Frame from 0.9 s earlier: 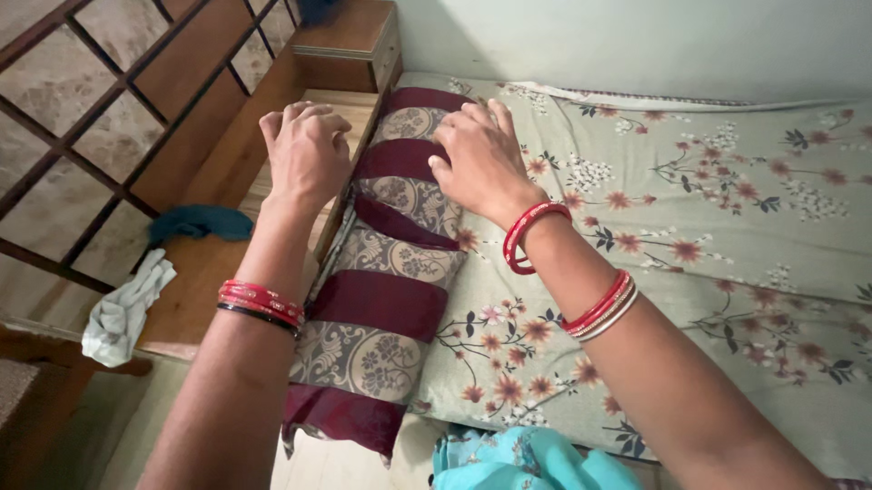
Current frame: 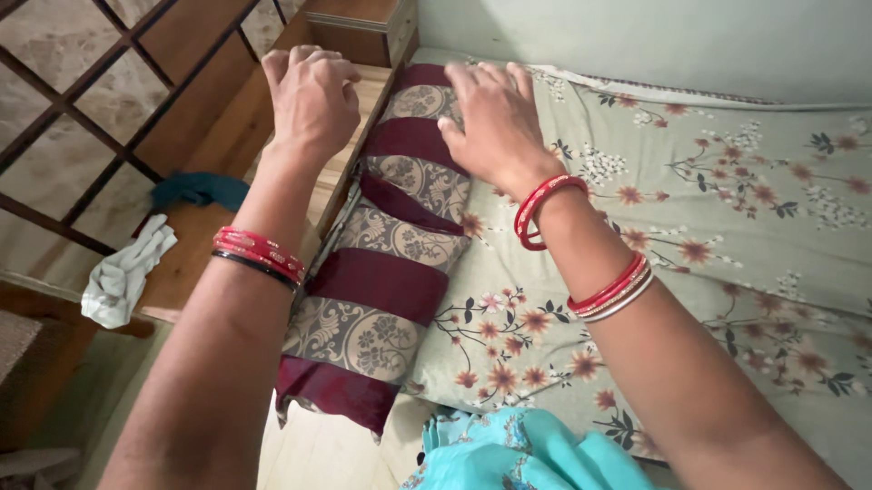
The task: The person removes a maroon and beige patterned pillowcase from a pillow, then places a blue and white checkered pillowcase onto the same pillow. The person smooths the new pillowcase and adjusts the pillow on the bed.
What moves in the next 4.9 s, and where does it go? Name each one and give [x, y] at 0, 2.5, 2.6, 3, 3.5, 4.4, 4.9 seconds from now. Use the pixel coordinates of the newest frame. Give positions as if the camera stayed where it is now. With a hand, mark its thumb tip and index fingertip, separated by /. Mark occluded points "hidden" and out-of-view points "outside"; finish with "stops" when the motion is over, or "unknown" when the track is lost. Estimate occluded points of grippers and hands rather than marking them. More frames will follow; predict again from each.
right hand: [443, 121]/[452, 73] [345, 182]/[357, 177] [345, 183]/[355, 177] [318, 202]/[321, 196] [264, 188]/[272, 181] [297, 225]/[299, 218] [341, 308]/[336, 298]

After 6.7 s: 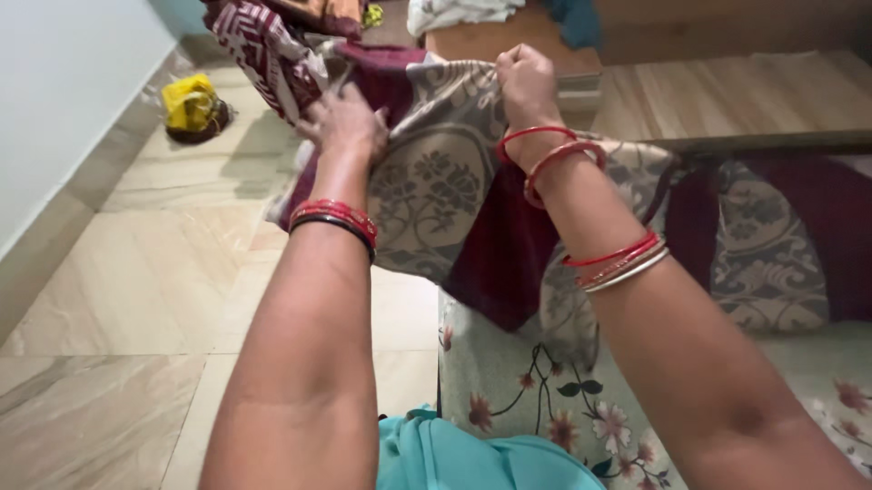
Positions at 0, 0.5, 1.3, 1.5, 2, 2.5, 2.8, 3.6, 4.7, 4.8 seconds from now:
maroon and beige patterned pillowcase: [470, 204] [469, 268] [498, 231] [506, 234] [544, 246] [578, 257] [560, 246] [560, 254] [545, 240] [550, 241]
left hand: [386, 109]/[343, 86] [330, 103]/[305, 143] outside outside outside outside/[734, 32] [627, 37]/[605, 68] [558, 133]/[566, 45] [547, 61]/[545, 52] [552, 83]/[550, 73]
right hand: [498, 60]/[498, 69] outside [579, 113]/[574, 121] [590, 122]/[586, 129] [617, 139]/[613, 155] [664, 67]/[679, 41] [690, 98]/[673, 77] [636, 120]/[643, 78] [673, 110]/[665, 94] [675, 114]/[663, 91]

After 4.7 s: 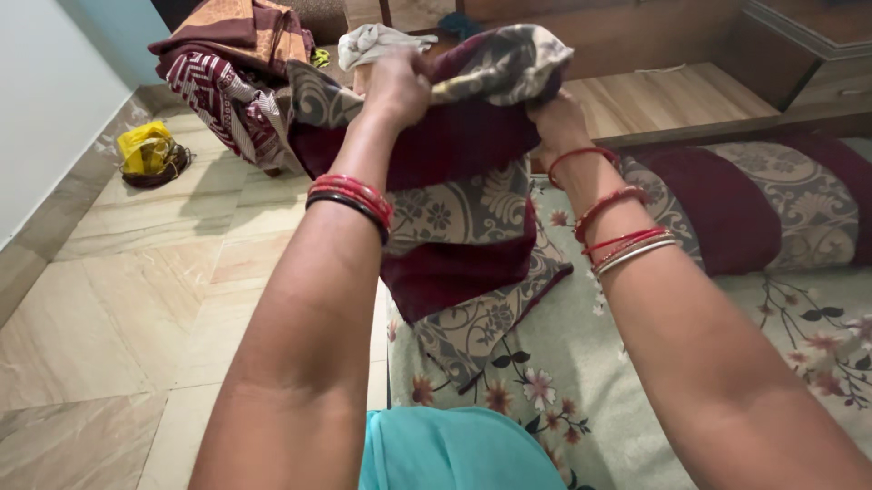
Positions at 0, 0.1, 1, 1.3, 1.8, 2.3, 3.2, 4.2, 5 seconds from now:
maroon and beige patterned pillowcase: [450, 211] [452, 210] [463, 224] [463, 223] [457, 231] [473, 244] [464, 253] [499, 212] [506, 275]
left hand: [423, 67]/[422, 61] [429, 83]/[429, 77] [464, 107]/[445, 107] [456, 92]/[451, 82] [454, 148]/[426, 102] [460, 174]/[467, 154] [420, 155]/[416, 151] [415, 196]/[422, 194] [479, 259]/[485, 255]
right hand: [526, 102]/[520, 90] [524, 102]/[513, 87] [508, 101]/[499, 94] [518, 120]/[509, 112] [537, 152]/[516, 136] [490, 183]/[479, 126] [444, 213]/[436, 139] [561, 134]/[577, 88] [583, 135]/[588, 137]

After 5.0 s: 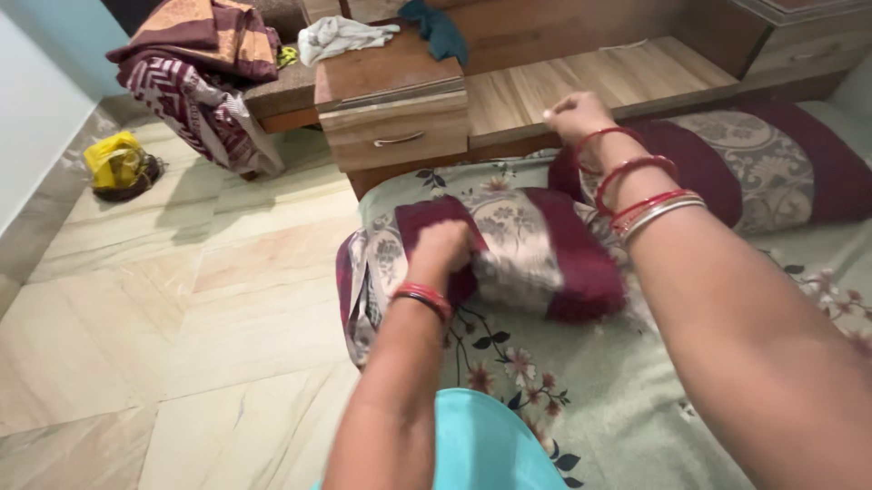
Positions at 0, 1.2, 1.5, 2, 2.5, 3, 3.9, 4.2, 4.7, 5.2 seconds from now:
maroon and beige patterned pillowcase: [484, 259] [460, 226] [457, 242] [436, 231] [396, 145] [415, 223] [436, 280] [454, 281] [438, 274] [429, 248]
green patterned pillow: hidden hidden hidden hidden hidden [406, 115] [434, 181] [440, 204] [433, 198] [439, 168]
left hand: [456, 245]/[462, 241] [401, 199]/[388, 199] [382, 250]/[360, 256] [332, 132]/[324, 127] outside outside [399, 46]/[396, 30] [364, 115]/[356, 115] [337, 119]/[319, 72] [341, 169]/[336, 159]
right hand: [546, 115]/[552, 116] [480, 176]/[474, 175] [476, 198]/[477, 199] [417, 182]/[418, 181] outside [438, 69]/[442, 24] [415, 47]/[412, 47] [398, 102]/[412, 87] [397, 206]/[383, 187] [403, 168]/[386, 148]

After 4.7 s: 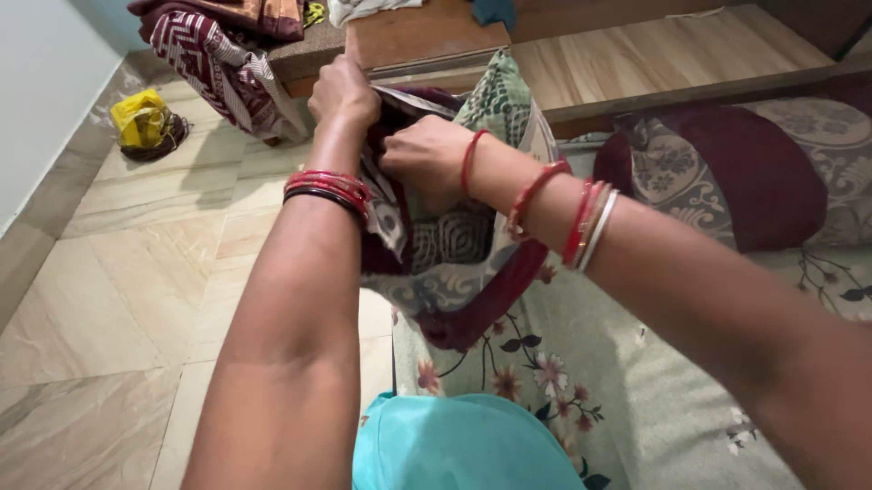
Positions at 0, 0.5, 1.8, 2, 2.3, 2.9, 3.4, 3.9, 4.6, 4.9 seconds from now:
maroon and beige patterned pillowcase: [470, 279] [461, 246] [472, 256] [472, 256] [472, 256] [414, 230] [379, 246] [426, 249] [391, 215] [410, 216]
green patterned pillow: [470, 191] [478, 152] [449, 159] [454, 161] [456, 165] [321, 184] [305, 182] [361, 177] [298, 61] [301, 63]
left hand: [364, 89]/[345, 31] [366, 148]/[360, 135] [409, 51]/[397, 63] [428, 110]/[413, 78] [429, 133]/[418, 105] [244, 173]/[249, 179] [232, 158]/[240, 163] [392, 147]/[332, 125] outside outside
right hand: [428, 198]/[414, 174] [436, 151]/[419, 126] [420, 83]/[414, 71] [428, 91]/[429, 81] [434, 111]/[433, 90] [449, 149]/[448, 101] [384, 215]/[342, 150] [438, 179]/[432, 167] [462, 170]/[462, 160] [502, 168]/[513, 160]

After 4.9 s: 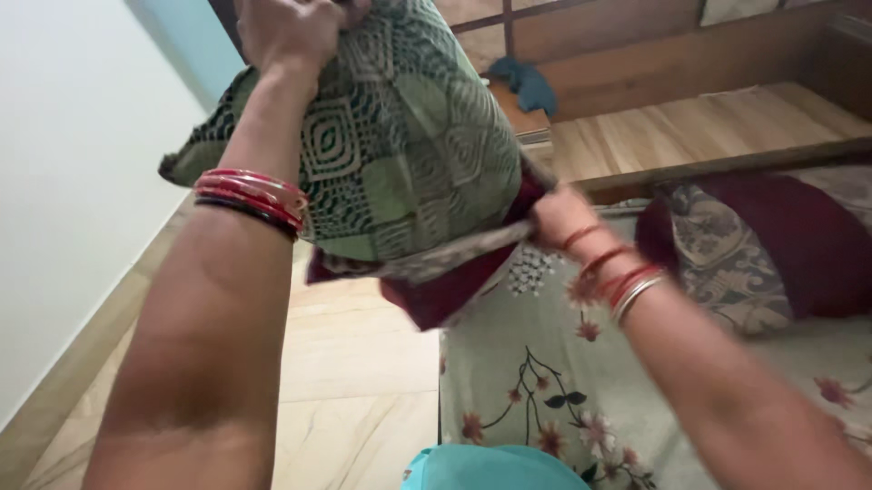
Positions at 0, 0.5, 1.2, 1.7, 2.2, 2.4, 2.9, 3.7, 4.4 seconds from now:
maroon and beige patterned pillowcase: [456, 272] [586, 262] [576, 273] [582, 275] [577, 266] [559, 263] [529, 270] [538, 252] [527, 270]
green patterned pillow: [381, 150] [464, 231] [452, 281] [453, 290] [445, 291] [427, 291] [427, 291] [420, 301] [422, 305]
left hand: [334, 4]/outside [396, 203]/[374, 180] [383, 302]/[374, 280] [421, 245]/[417, 206] [494, 246]/[494, 229] [471, 238]/[474, 227] [426, 245]/[430, 230] [413, 261]/[415, 259] [429, 272]/[438, 267]
right hand: [539, 232]/[549, 226] [606, 231]/[610, 215] [561, 231]/[541, 212] [553, 256]/[551, 246] [571, 258]/[553, 218] [581, 242]/[552, 199] [594, 216]/[587, 207] [615, 209]/[615, 201] [560, 233]/[539, 197]

